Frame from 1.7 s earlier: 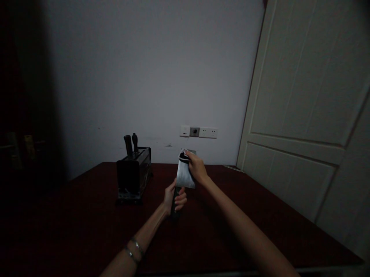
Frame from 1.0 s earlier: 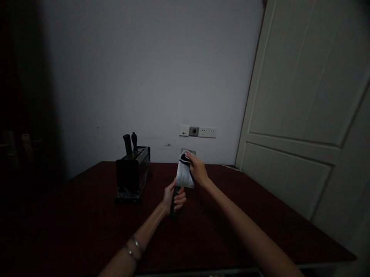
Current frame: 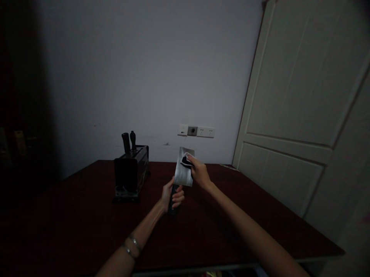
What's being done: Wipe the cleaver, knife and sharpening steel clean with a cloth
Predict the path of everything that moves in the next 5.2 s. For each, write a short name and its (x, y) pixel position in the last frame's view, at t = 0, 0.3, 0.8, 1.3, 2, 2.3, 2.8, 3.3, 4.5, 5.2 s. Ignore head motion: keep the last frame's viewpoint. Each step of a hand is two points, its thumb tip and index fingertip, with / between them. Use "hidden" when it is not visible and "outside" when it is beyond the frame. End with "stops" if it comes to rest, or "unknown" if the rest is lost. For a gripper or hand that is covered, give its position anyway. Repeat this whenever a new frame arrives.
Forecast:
small gray and black cloth: (187, 161) (190, 157) (186, 158) (183, 157) (180, 158) (179, 163) (177, 165) (179, 169) (186, 158) (180, 164)
right hand: (193, 166)/(186, 157) (196, 162)/(189, 153) (192, 164)/(184, 155) (188, 161)/(180, 153) (185, 164)/(178, 156) (185, 167)/(176, 159) (184, 168)/(174, 160) (187, 174)/(177, 166) (192, 164)/(184, 155) (186, 170)/(178, 160)

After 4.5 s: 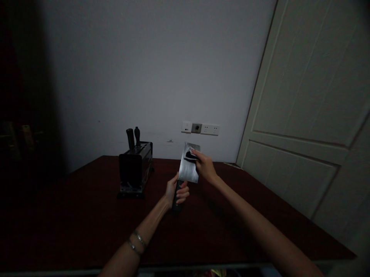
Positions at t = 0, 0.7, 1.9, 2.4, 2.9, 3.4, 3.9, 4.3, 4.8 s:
small gray and black cloth: (191, 155) (185, 161) (178, 171) (181, 160) (182, 159) (186, 157) (192, 157) (191, 161) (187, 166)
right hand: (197, 161)/(189, 152) (192, 167)/(183, 157) (185, 176)/(175, 167) (187, 166)/(178, 157) (190, 163)/(180, 155) (193, 162)/(184, 155) (198, 163)/(189, 155) (199, 168)/(189, 160) (194, 171)/(185, 163)

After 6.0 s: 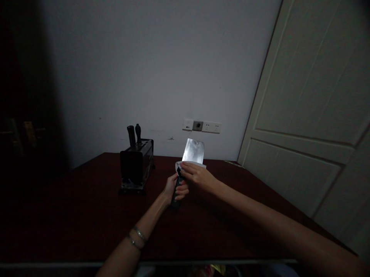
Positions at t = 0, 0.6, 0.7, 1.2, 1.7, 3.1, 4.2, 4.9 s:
small gray and black cloth: (185, 168) (187, 169) (194, 159) (197, 156) (197, 158) (199, 171) (212, 152) (201, 138)
right hand: (186, 176)/(181, 171) (190, 175)/(183, 171) (196, 164)/(188, 161) (201, 160)/(191, 157) (200, 162)/(191, 158) (201, 180)/(192, 173) (218, 152)/(208, 147) (209, 143)/(197, 138)

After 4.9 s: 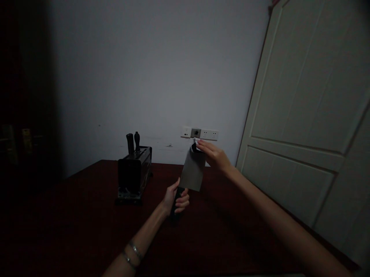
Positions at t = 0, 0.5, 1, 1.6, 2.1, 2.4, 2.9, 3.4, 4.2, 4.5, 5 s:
steel cleaver with black handle: (190, 176) (189, 176) (192, 179) (191, 178) (193, 180) (191, 178) (193, 180) (187, 177) (192, 177) (188, 177) (176, 169)
small gray and black cloth: (199, 146) (190, 160) (193, 171) (191, 180) (193, 153) (201, 154) (203, 157) (195, 183) (195, 184) (205, 183) (191, 184)
left hand: (180, 178)/(182, 195) (181, 179)/(184, 196) (177, 177)/(186, 197) (181, 178)/(185, 197) (183, 180)/(185, 199) (181, 178)/(182, 197) (184, 181)/(184, 199) (179, 178)/(179, 194) (182, 179)/(183, 197) (180, 177)/(181, 194) (168, 170)/(173, 185)
right hand: (207, 151)/(195, 146) (197, 166)/(187, 163) (196, 178)/(187, 175) (199, 187)/(189, 183) (200, 159)/(187, 153) (208, 156)/(196, 151) (210, 160)/(199, 154) (209, 194)/(193, 182) (195, 197)/(187, 194) (206, 196)/(196, 193) (201, 194)/(189, 184)

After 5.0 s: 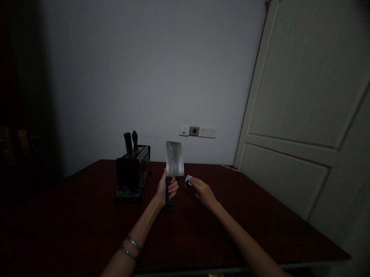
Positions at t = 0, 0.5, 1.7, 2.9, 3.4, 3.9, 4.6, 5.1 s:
steel cleaver with black handle: (174, 167) (179, 169) (178, 169) (181, 173) (185, 173) (192, 168) stops
small gray and black cloth: (189, 182) (185, 192) (193, 193) (197, 196) (197, 196) (197, 196) (188, 191) (189, 187)
left hand: (166, 168)/(171, 183) (172, 170)/(177, 185) (174, 171)/(181, 183) (178, 176)/(186, 186) (181, 178)/(190, 186) (172, 175)/(180, 183) (196, 207)/(200, 208) (190, 189)/(190, 188)
right hand: (199, 191)/(187, 181) (191, 198)/(182, 190) (188, 188)/(183, 201) unknown

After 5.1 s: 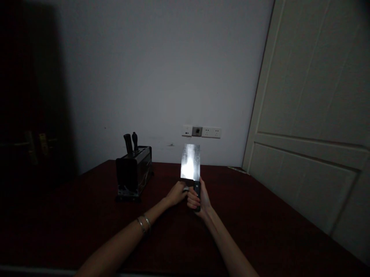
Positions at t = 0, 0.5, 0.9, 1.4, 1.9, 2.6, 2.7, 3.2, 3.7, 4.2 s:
steel cleaver with black handle: (192, 171) (187, 175) (186, 176) (184, 176) (185, 174) (185, 174) (186, 174) (187, 173) (185, 175) (185, 176)
small gray and black cloth: (186, 189) (187, 154) (185, 155) (183, 152) (183, 156) (177, 152) (178, 151) (183, 158) (179, 150) (178, 157)
left hand: (188, 191)/(188, 189) (186, 157)/(189, 150) (192, 164)/(192, 153) (190, 162)/(190, 151) (186, 169)/(190, 156) (182, 167)/(185, 152) (183, 165)/(185, 150) (189, 162)/(191, 159) (190, 160)/(190, 147) (187, 171)/(189, 155)
right hand: (199, 178)/(198, 196) (195, 180)/(194, 200) stops

